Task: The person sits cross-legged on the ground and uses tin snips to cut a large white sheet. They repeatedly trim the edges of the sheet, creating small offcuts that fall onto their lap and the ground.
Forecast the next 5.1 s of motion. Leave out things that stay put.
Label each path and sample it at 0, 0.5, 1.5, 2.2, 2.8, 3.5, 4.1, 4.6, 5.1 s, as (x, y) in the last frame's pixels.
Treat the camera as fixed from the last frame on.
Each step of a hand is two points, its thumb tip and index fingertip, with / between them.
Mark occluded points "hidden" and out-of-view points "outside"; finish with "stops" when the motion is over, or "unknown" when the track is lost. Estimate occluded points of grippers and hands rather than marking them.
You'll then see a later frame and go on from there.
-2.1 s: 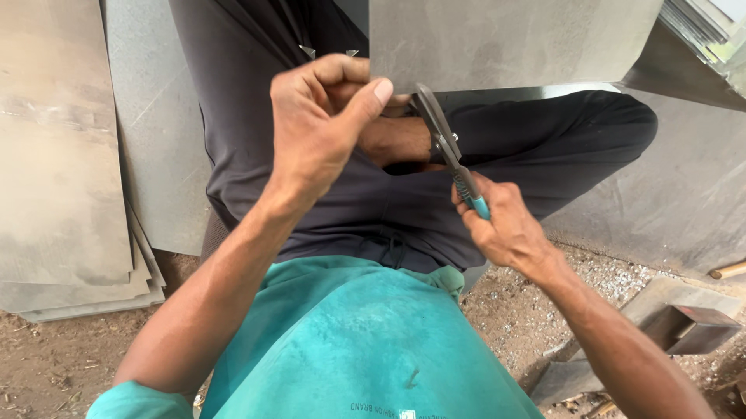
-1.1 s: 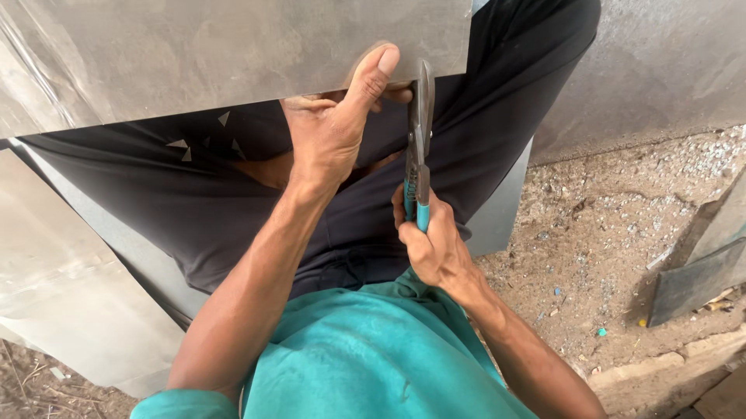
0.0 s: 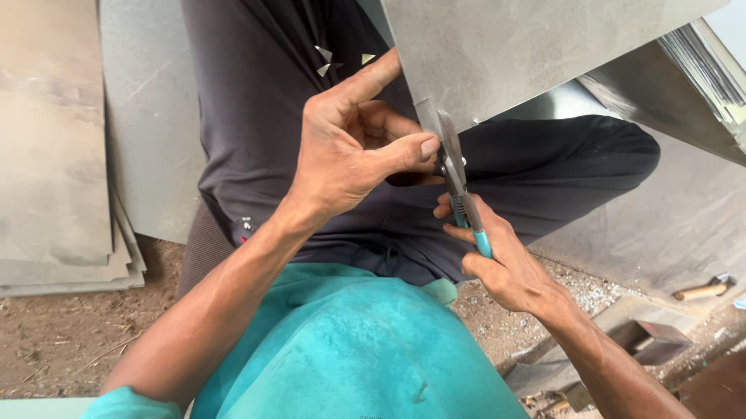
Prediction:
tin snips with teal handles: (456, 180) (453, 172) (503, 201) (509, 221) (463, 210) (493, 192) (459, 139) (460, 155) (455, 146)
plain grey metal sheet: (525, 44) (504, 61) (442, 17) outside outside outside outside outside (26, 102)
left hand: (425, 141)/(406, 46) (416, 133)/(415, 62) (556, 162)/(546, 148) (531, 142)/(520, 139) (495, 168)/(479, 152) outside outside outside outside
right hand: (470, 265)/(442, 198) (472, 243)/(463, 228) (461, 250)/(459, 218) (467, 261)/(462, 251) (451, 253)/(449, 239) (454, 234)/(450, 220) (433, 197)/(425, 185) (432, 212)/(426, 198) (436, 209)/(432, 195)

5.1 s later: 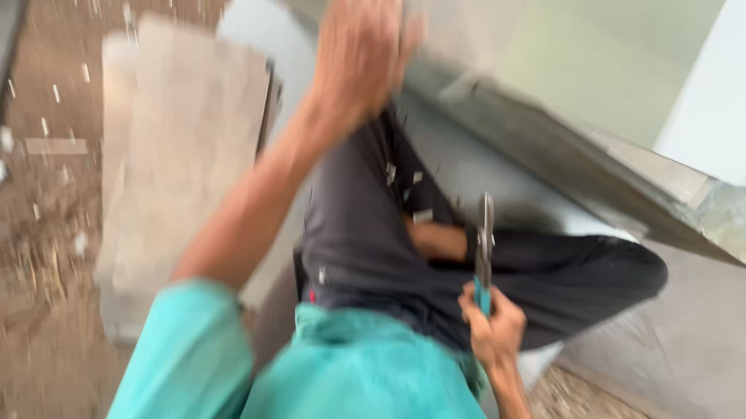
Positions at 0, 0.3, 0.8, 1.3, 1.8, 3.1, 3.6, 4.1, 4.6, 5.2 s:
tin snips with teal handles: (484, 254) (500, 260) (470, 247) (472, 246) (512, 296) (525, 307) (519, 295) (502, 302) (437, 237) (542, 304)
grey, green and white metal sheet: (600, 64) (592, 98) (569, 148) (548, 162) (416, 176) (413, 146) (429, 187) (425, 177) (466, 141) (498, 186)
left hand: (428, 9)/(402, 12) (432, 106)/(427, 98) (442, 186)/(439, 154) (444, 123)/(425, 166) (517, 238)/(510, 233) (473, 207)/(475, 205) (530, 252)/(527, 246) (494, 211)/(487, 206) (391, 200)/(372, 153) (483, 246)/(485, 235)
right hand: (471, 306)/(468, 294) (471, 303)/(463, 295) (467, 309)/(457, 284) (479, 300)/(471, 294) (481, 357)/(474, 307) (487, 347)/(479, 329) (481, 340)/(475, 327) (476, 363)/(462, 336) (460, 299)/(434, 265) (547, 364)/(534, 339)

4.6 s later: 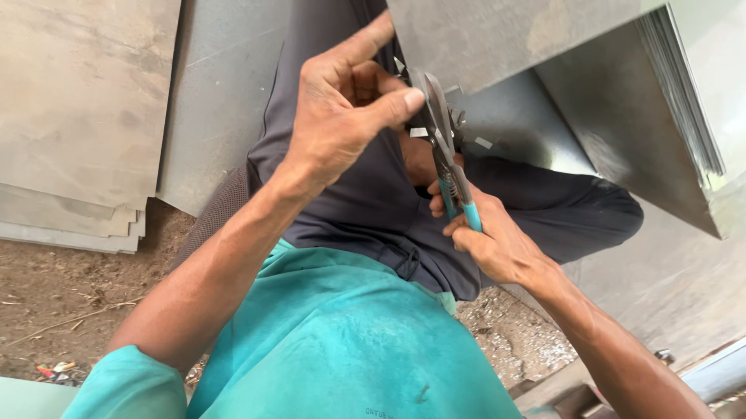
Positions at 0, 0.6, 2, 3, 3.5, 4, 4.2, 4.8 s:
tin snips with teal handles: (448, 157) (532, 243) (455, 217) (499, 200) (500, 199) (491, 256) (491, 253) (506, 205)
grey, green and white metal sheet: (513, 29) (536, 98) (635, 103) (701, 109) (675, 117) (561, 105) (591, 122) (574, 115)
left hand: (414, 99)/(398, 15) (510, 180)/(513, 166) (537, 46)/(505, 47) (476, 136)/(477, 118) (477, 134)/(444, 120) outside (578, 145)/(565, 140) (502, 145)/(502, 123)
right hand: (462, 234)/(434, 189) (523, 301)/(514, 276) (457, 269)/(452, 263) (521, 266)/(497, 233) (537, 241)/(531, 241) (475, 302)/(466, 297) (478, 299)/(466, 292) (516, 261)/(505, 240)

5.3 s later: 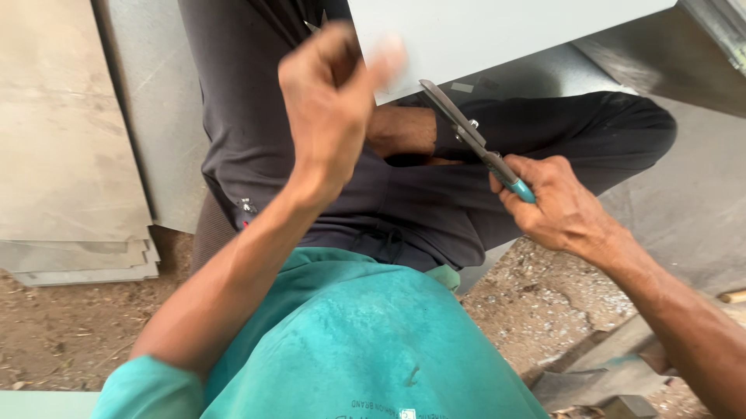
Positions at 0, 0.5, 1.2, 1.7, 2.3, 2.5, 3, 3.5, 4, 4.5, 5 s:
tin snips with teal handles: (478, 143) (526, 200) (511, 188) (459, 171) (459, 151) (460, 145) (507, 200) (515, 202) (498, 196) (499, 196) (503, 158)
grey, green and white metal sheet: (490, 33) (402, 2) (401, 24) (492, 30) (526, 29) (519, 29) (436, 16) outside outside outside outside
left hand: (392, 44)/(383, 64) (549, 101)/(544, 98) (579, 116)/(572, 105) (411, 105)/(399, 29) (424, 104)/(416, 27) (413, 103)/(415, 30) (447, 40)/(453, 40) (574, 150)/(572, 145) (562, 118)/(550, 109) (564, 122)/(543, 117) outside
right hand: (510, 196)/(503, 193) (480, 253)/(470, 227) (468, 243)/(456, 226) (463, 238)/(443, 187) (476, 232)/(453, 192) (471, 214)/(464, 203) (466, 243)/(458, 234) (469, 248)/(472, 207) (478, 234)/(488, 221) (470, 241)/(465, 236) (469, 212)/(467, 204)

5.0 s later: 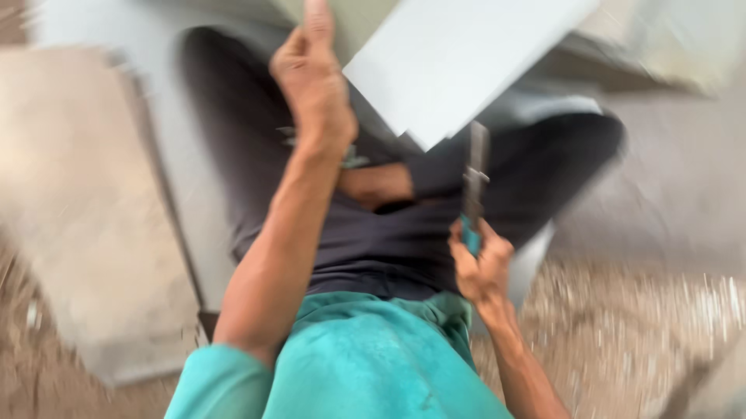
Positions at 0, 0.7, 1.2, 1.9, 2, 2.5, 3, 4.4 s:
tin snips with teal handles: (474, 189) (434, 176) (423, 177) (390, 179) (391, 173) (395, 185) (447, 193) (463, 195)
grey, green and white metal sheet: (431, 52) (78, 230) (116, 228) stops
grey, green and white metal sheet: hidden outside outside (487, 28) (487, 27) (448, 62) (300, 119) (298, 102)
left hand: (303, 2)/(326, 44) (119, 165)/(127, 163) unknown
right hand: (459, 244)/(456, 237) (438, 226)/(431, 217) (429, 232)/(423, 224) (397, 244)/(385, 226) (402, 239)/(388, 219) (417, 235)/(413, 230) (434, 264)/(425, 215) (439, 261)/(426, 240)

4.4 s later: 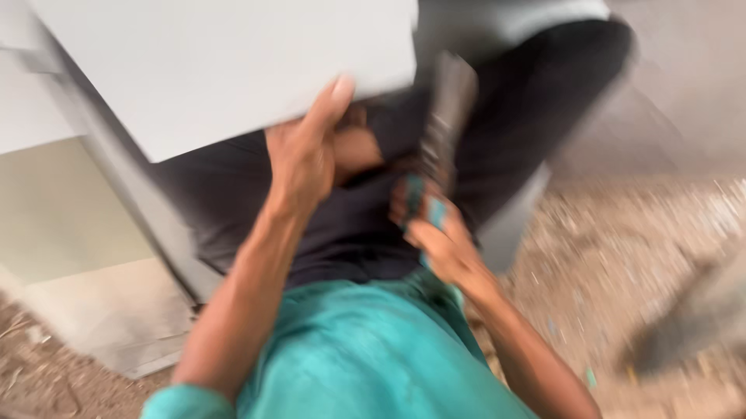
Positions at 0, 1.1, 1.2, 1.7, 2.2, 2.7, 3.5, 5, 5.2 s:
tin snips with teal handles: (436, 149) (350, 168) (329, 153) (368, 129) (438, 191) (344, 167) (438, 178) (475, 176) (430, 176)
grey, green and white metal sheet: (227, 58) (297, 9) outside outside (332, 43) (440, 2) outside outside outside
left hand: (338, 83)/(331, 59) (166, 127)/(123, 89) (199, 144)/(138, 92) (235, 136)/(194, 79) (151, 113)/(145, 97) (247, 147)/(220, 140) (261, 69)/(258, 49) (401, 84)/(403, 124) (312, 113)/(320, 84)
right hand: (415, 230)/(400, 207) (394, 236)/(359, 199) (380, 224)/(341, 187) (418, 182)/(414, 174) (459, 255)/(441, 225) (386, 236)/(374, 216) (444, 238)/(444, 239) (483, 238)/(474, 237) (451, 249)/(430, 216)

